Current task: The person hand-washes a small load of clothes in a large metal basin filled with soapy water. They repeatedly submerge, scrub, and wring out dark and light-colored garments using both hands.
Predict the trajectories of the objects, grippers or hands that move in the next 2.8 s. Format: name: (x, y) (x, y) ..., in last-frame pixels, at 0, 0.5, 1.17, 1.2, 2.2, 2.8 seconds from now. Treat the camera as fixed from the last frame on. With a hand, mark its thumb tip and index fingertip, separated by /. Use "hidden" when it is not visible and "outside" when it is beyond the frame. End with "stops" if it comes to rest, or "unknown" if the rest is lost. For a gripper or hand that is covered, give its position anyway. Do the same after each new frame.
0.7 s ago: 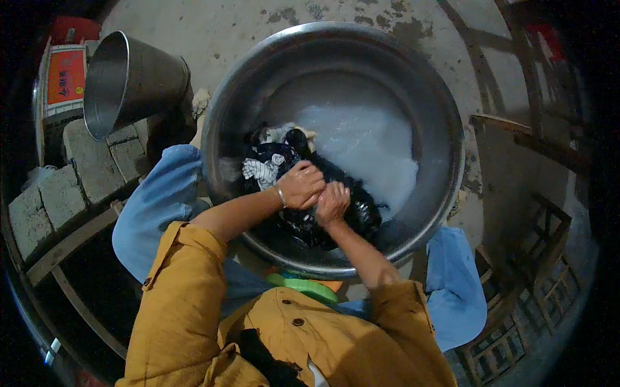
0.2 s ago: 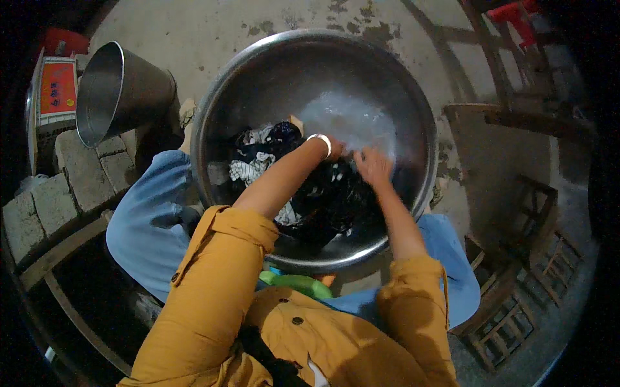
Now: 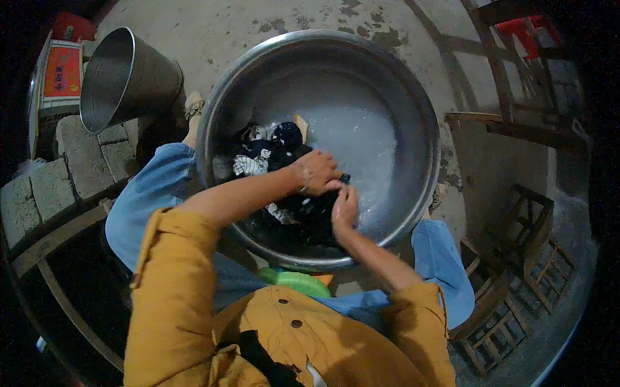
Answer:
bundle of wet dark and light clothes: (293, 184) (285, 180) (284, 182) (279, 183) (287, 178) (315, 194)
left hand: (335, 186)/(330, 177) (313, 191)/(314, 183) (323, 172)/(318, 162) (314, 180)/(310, 169) (267, 103)/(264, 103) (331, 218)/(332, 213)
right hand: (340, 186)/(339, 190) (318, 181)/(319, 184) (330, 176)/(331, 179) (320, 183)/(322, 186) (272, 128)/(272, 119) (332, 226)/(333, 218)

